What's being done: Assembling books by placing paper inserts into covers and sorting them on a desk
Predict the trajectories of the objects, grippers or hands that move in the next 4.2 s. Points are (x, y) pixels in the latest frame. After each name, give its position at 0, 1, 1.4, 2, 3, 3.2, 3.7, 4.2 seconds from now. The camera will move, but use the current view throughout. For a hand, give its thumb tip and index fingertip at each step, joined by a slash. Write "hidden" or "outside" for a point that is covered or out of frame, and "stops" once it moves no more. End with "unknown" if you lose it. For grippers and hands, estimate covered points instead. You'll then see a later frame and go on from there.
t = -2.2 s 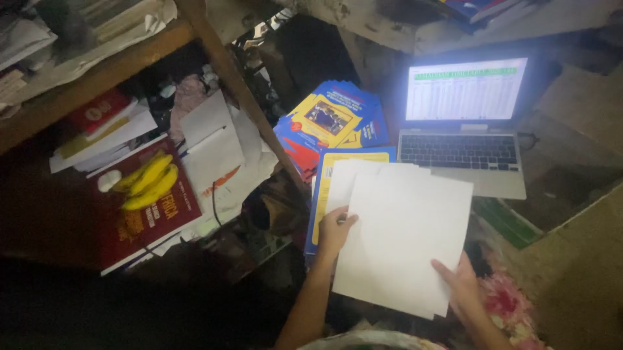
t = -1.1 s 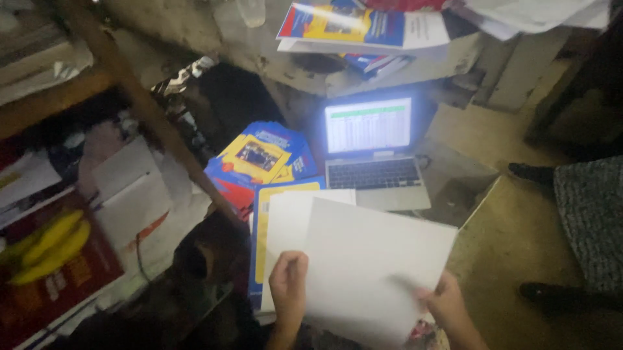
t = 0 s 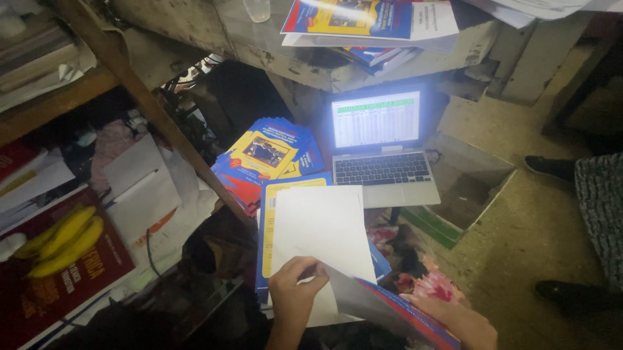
blue and yellow book cover with white back: (385, 306) (379, 292) (385, 281) (419, 269) (416, 271) (413, 271) (388, 280) (369, 275)
left hand: (319, 268)/(321, 268) (335, 242)/(331, 237) (342, 230)/(338, 227) (344, 232)/(345, 228) (340, 237)/(340, 236) (337, 238)/(338, 240) (346, 223)/(343, 224) (341, 214)/(336, 213)
right hand: (424, 323)/(416, 290) (439, 293)/(433, 286) (426, 287)/(426, 275) (452, 278)/(466, 279) (449, 285)/(458, 315) (448, 291)/(464, 297) (426, 287)/(430, 281) outside/(393, 276)

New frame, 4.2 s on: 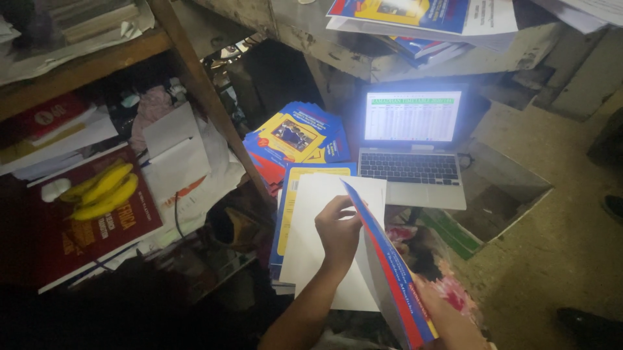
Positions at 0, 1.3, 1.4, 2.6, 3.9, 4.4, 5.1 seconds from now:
blue and yellow book cover with white back: (387, 267) (437, 251) (436, 252) (416, 255) (418, 269) (416, 270) (421, 268)
left hand: (368, 204)/(363, 201) (320, 212)/(323, 215) (309, 214)/(311, 223) (340, 232)/(344, 229) (340, 240)/(344, 233) (337, 237)/(341, 230) (341, 233)/(341, 229)
right hand: outside/(411, 273) (468, 264)/(484, 259) (470, 264)/(486, 257) (451, 278)/(457, 274) (453, 288)/(468, 286) (452, 291)/(461, 297) (460, 288)/(488, 293)

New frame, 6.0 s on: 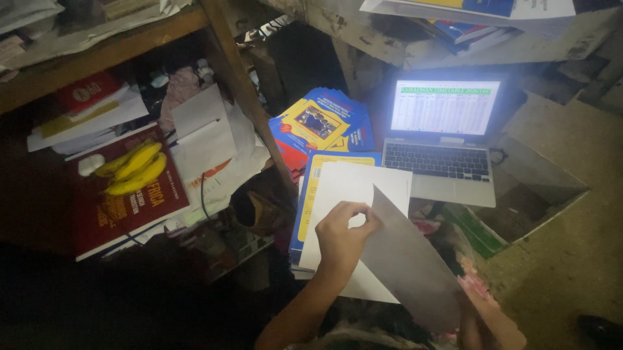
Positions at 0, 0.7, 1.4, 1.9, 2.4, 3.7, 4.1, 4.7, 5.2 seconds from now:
blue and yellow book cover with white back: (414, 262) (451, 262) (442, 263) (395, 272) (403, 276) (567, 269) (510, 276) (503, 279) (492, 290)
left hand: (372, 215)/(369, 213) (325, 210)/(332, 227) (371, 222)/(373, 225) (347, 229)/(350, 229) (377, 232)/(372, 231) (216, 217)/(215, 230) (407, 231)/(415, 224) (439, 228)/(433, 225) (415, 232)/(415, 233)
right hand: (465, 306)/(457, 280) (485, 282)/(487, 306) (472, 282)/(482, 285) (473, 307)/(447, 279) (451, 333)/(453, 294) (591, 300)/(609, 301) (562, 291)/(567, 281) (553, 294)/(550, 288) (538, 303)/(534, 297)

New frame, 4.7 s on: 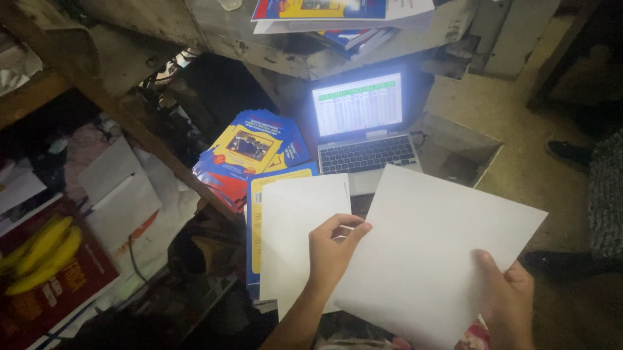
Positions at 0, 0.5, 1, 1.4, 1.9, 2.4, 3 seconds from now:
blue and yellow book cover with white back: (436, 255) (430, 267) (545, 244) (387, 273) (387, 240) (395, 227) (399, 222)
left hand: (368, 226)/(364, 224) (351, 235)/(352, 235) (353, 248)/(355, 249) (329, 236)/(357, 234) (326, 237)/(328, 228) (334, 236)/(336, 235) (335, 238)/(337, 238)
right hand: (481, 253)/(478, 249) (472, 266)/(468, 261) (568, 304)/(581, 306) (445, 317)/(426, 295) (443, 273)/(463, 244) (443, 252)/(459, 225) (448, 253)/(466, 225)

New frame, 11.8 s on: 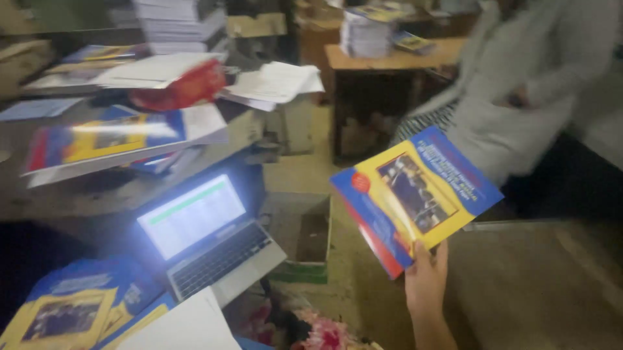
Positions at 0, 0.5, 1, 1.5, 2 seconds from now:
blue and yellow book cover with white back: (417, 197) (405, 223) (240, 222) (256, 242) (261, 229)
right hand: (416, 243)/(430, 224) (413, 256)/(422, 240) (306, 250)/(308, 222) (310, 267)/(309, 241) (317, 257)/(323, 233)

